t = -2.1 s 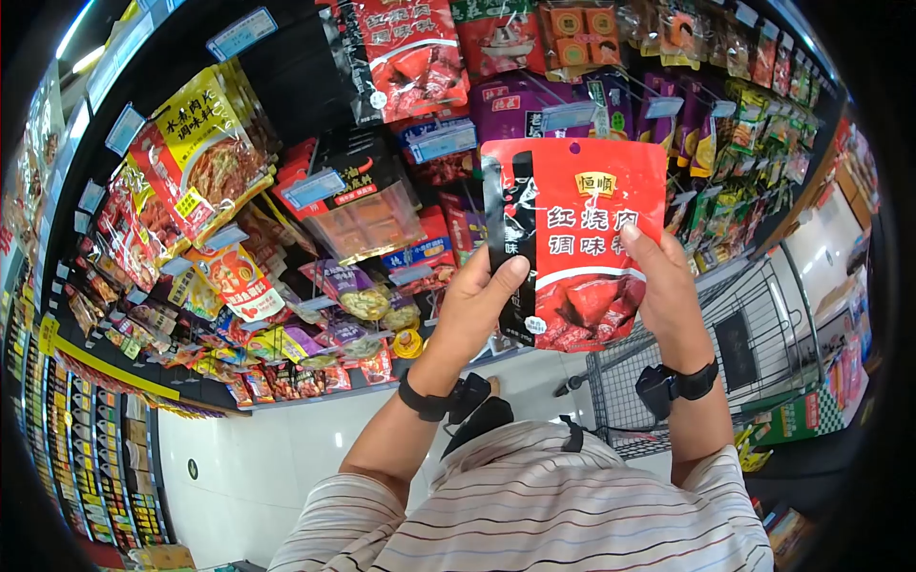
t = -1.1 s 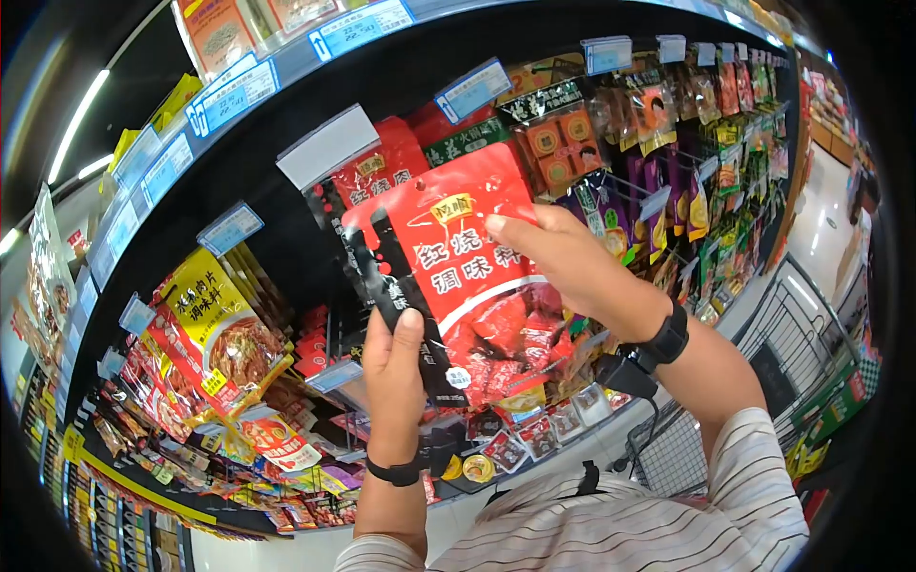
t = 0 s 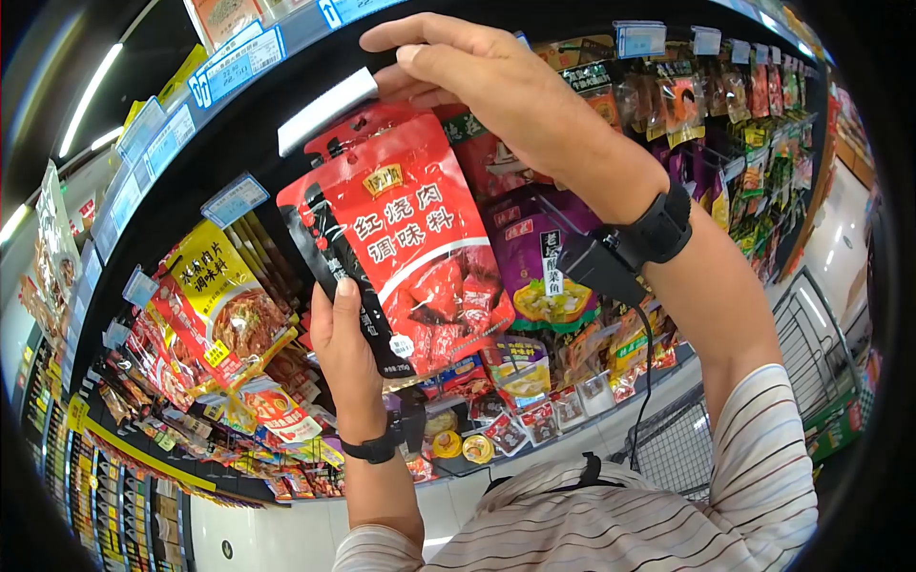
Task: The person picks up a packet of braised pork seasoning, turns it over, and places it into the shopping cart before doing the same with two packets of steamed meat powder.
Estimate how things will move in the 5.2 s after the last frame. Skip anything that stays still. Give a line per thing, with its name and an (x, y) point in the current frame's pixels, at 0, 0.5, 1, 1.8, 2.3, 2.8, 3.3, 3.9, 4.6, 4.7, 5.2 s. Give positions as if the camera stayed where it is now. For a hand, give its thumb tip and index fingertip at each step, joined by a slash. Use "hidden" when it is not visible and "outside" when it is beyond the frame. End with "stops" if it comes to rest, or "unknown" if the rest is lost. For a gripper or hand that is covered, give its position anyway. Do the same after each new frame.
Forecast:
red braised pork seasoning packet: (401, 246) (395, 220) (401, 214) (404, 206) (398, 194) (400, 186) (411, 185) (400, 203) stops
left hand: (345, 281)/(347, 256) (342, 241)/(346, 222) (344, 236)/(356, 222) (349, 220)/(354, 219) (409, 273)/(392, 245) (445, 269)/(435, 248) (456, 277)/(447, 258) (598, 379)/(600, 370) (610, 427)/(610, 425) (610, 428)/(608, 426) (601, 434)/(600, 432)
right hand: (411, 57)/(374, 54) (406, 47)/(371, 51) (405, 52)/(370, 62) (404, 93)/(375, 98) (453, 173)/(434, 168) (465, 215)/(451, 202) (610, 314)/(585, 310) (725, 439)/(716, 444) (694, 482)/(692, 484) (692, 484)/(690, 485) (676, 510)/(681, 506)

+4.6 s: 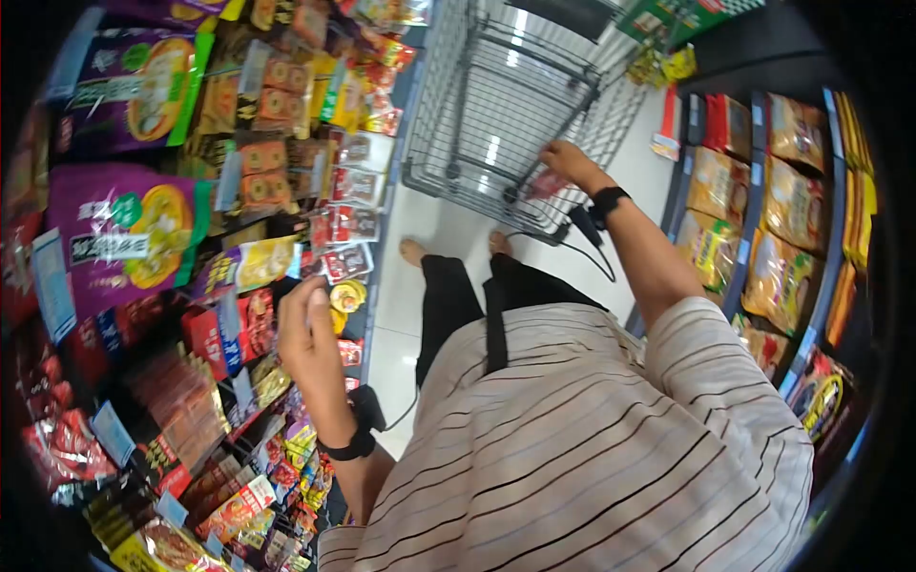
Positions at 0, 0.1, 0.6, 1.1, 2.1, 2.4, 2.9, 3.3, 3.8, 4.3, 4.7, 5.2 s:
red braised pork seasoning packet: (545, 183) (545, 183) (552, 181) (537, 190) (514, 484) (335, 493) outside outside outside outside outside (234, 517)
left hand: (318, 294)/(320, 284) (320, 292)/(323, 283) (327, 296)/(330, 287) (337, 312)/(337, 302) (406, 337)/(399, 278) (247, 456)/(228, 391) (239, 475)/(227, 393) (241, 500)/(251, 432) (268, 508)/(266, 454) (341, 549)/(253, 522) outside/(272, 452) (187, 540)/(157, 477)
right hand: (541, 157)/(542, 158) (541, 160)/(542, 159) (553, 196)/(555, 186) (555, 178)/(554, 176) (474, 340)/(451, 324) (557, 394)/(418, 124) (578, 363)/(377, 358) (726, 320)/(381, 370) (776, 287)/(349, 318) unknown

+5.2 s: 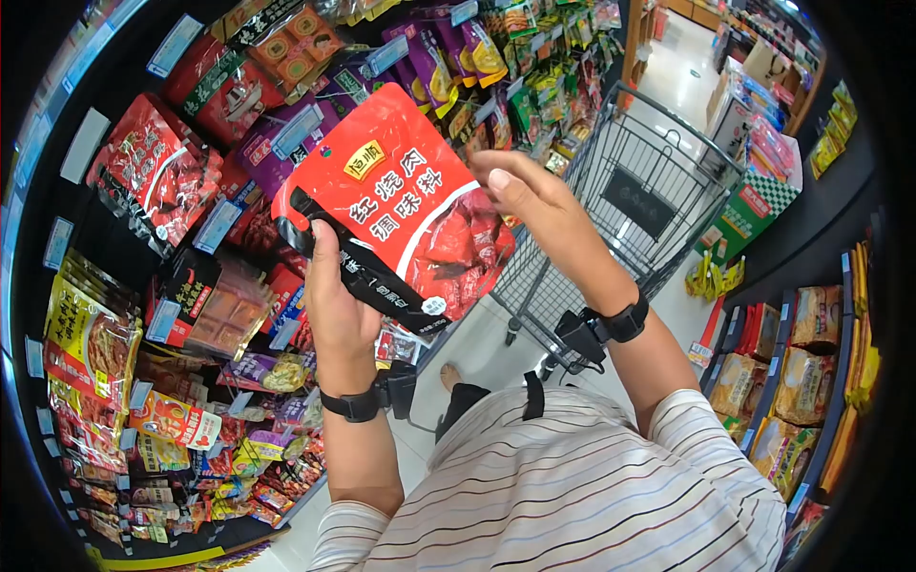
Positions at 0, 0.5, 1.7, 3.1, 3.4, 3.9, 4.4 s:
red braised pork seasoning packet: (398, 210) (402, 212) (212, 233) (179, 190) (180, 184) (181, 176) (165, 180)
left hand: (312, 222)/(349, 193) (311, 218)/(354, 189) (132, 294)/(144, 272) (108, 244)/(115, 227) (110, 234)/(116, 218) (124, 222)/(132, 209) (166, 243)/(114, 235)
right hand: (495, 175)/(478, 170) (474, 198)/(448, 195) (144, 169)/(151, 175) (95, 117)/(92, 115) (102, 116)/(101, 113) (146, 152)/(144, 143) (185, 211)/(161, 177)

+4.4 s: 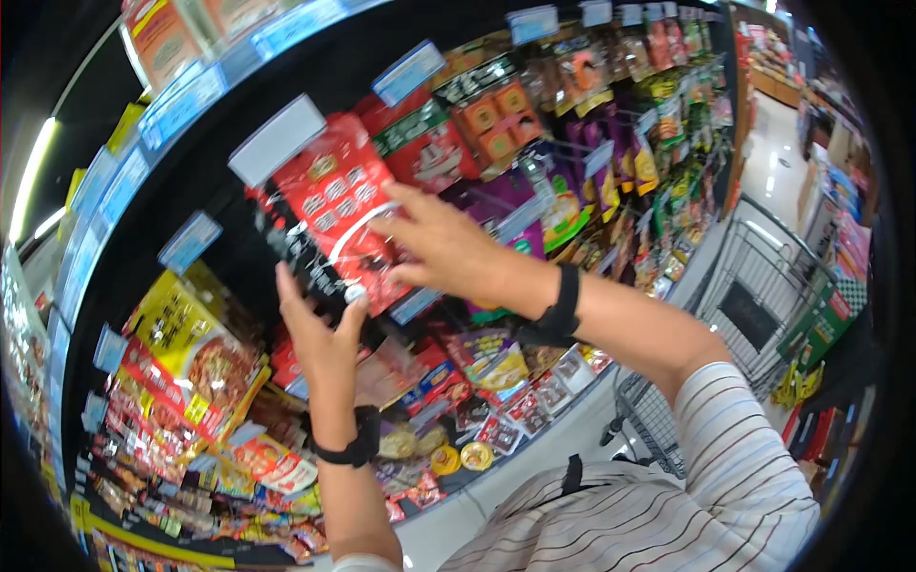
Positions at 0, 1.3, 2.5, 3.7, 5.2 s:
red braised pork seasoning packet: (332, 217) (368, 209) (394, 181) stops
gray wire shopping cart: (730, 322) (727, 345) (742, 316) (762, 268) (760, 213)
left hand: (360, 301)/(283, 266) (369, 270)/(311, 242) (559, 312)/(533, 297) (697, 238)/(694, 236) (704, 164)/(702, 163)
right hand: (399, 274)/(378, 224) (657, 450)/(669, 440) (682, 420)/(683, 416) (737, 362)/(733, 359) (758, 290)/(761, 290)

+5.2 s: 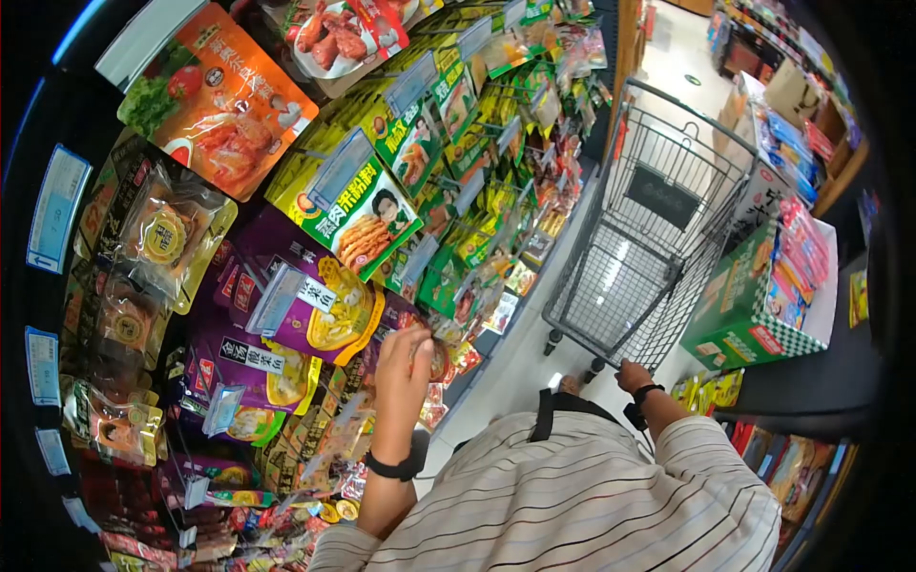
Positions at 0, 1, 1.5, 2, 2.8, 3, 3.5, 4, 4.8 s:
gray wire shopping cart: (644, 236) (656, 202) (651, 200) (649, 207) (648, 196) stops
green and yellow steamed meat powder packets: (348, 204) (348, 204) (348, 204) (348, 204) (350, 210) (351, 207) (357, 207) (358, 215) (361, 230)
left hand: (426, 345)/(425, 336) (433, 298)/(416, 286) (385, 281)/(362, 268) (350, 273)/(317, 259) (325, 214)/(286, 220) (318, 206)/(278, 212) (339, 208)/(304, 208) (313, 196)/(305, 196) (314, 213)/(307, 198)
right hand: (615, 375)/(624, 369) (641, 332)/(640, 328) (637, 339)/(637, 329) (625, 324)/(629, 320) (413, 201)/(400, 171) (403, 195)/(395, 165) (394, 197)/(389, 167) (388, 189)/(385, 160) (384, 168)/(378, 154)

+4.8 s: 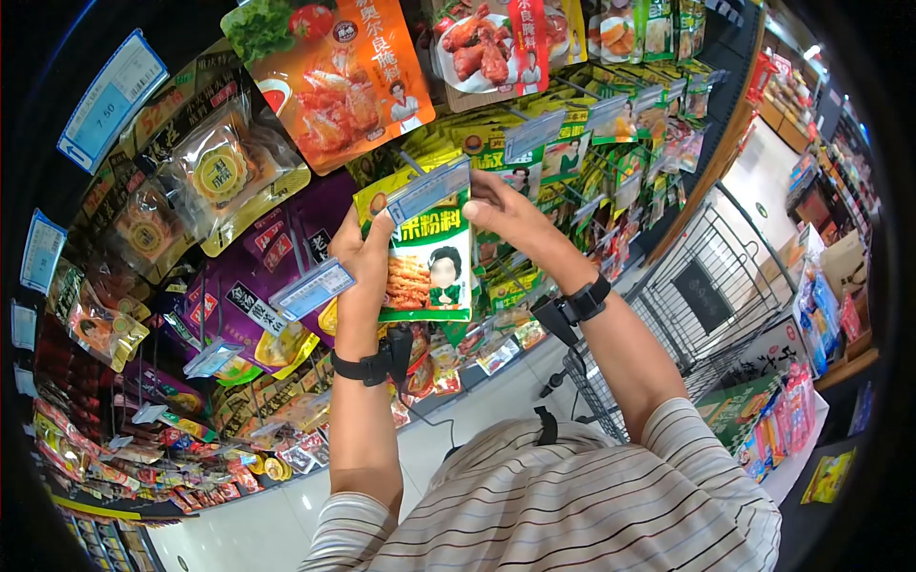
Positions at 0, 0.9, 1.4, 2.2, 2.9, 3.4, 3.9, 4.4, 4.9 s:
green and yellow steamed meat powder packets: (419, 247) (430, 252) (437, 257) (503, 327) (613, 345) (634, 348) (618, 364) (596, 360) (601, 363)
left hand: (383, 213)/(381, 193) (388, 217)/(387, 203) (399, 229)/(388, 216) (473, 294)/(462, 288) (618, 312)/(613, 297) (537, 331)/(531, 322) (539, 355)/(531, 352) (534, 366)/(526, 366) (538, 374)/(529, 375)
right hand: (472, 203)/(466, 179) (489, 151)/(461, 166) (471, 209)/(457, 182) (559, 290)/(556, 273) (657, 323)/(660, 320) (654, 341)/(649, 336) (629, 355)/(625, 354) (614, 356)/(610, 356) (617, 359)/(613, 357)

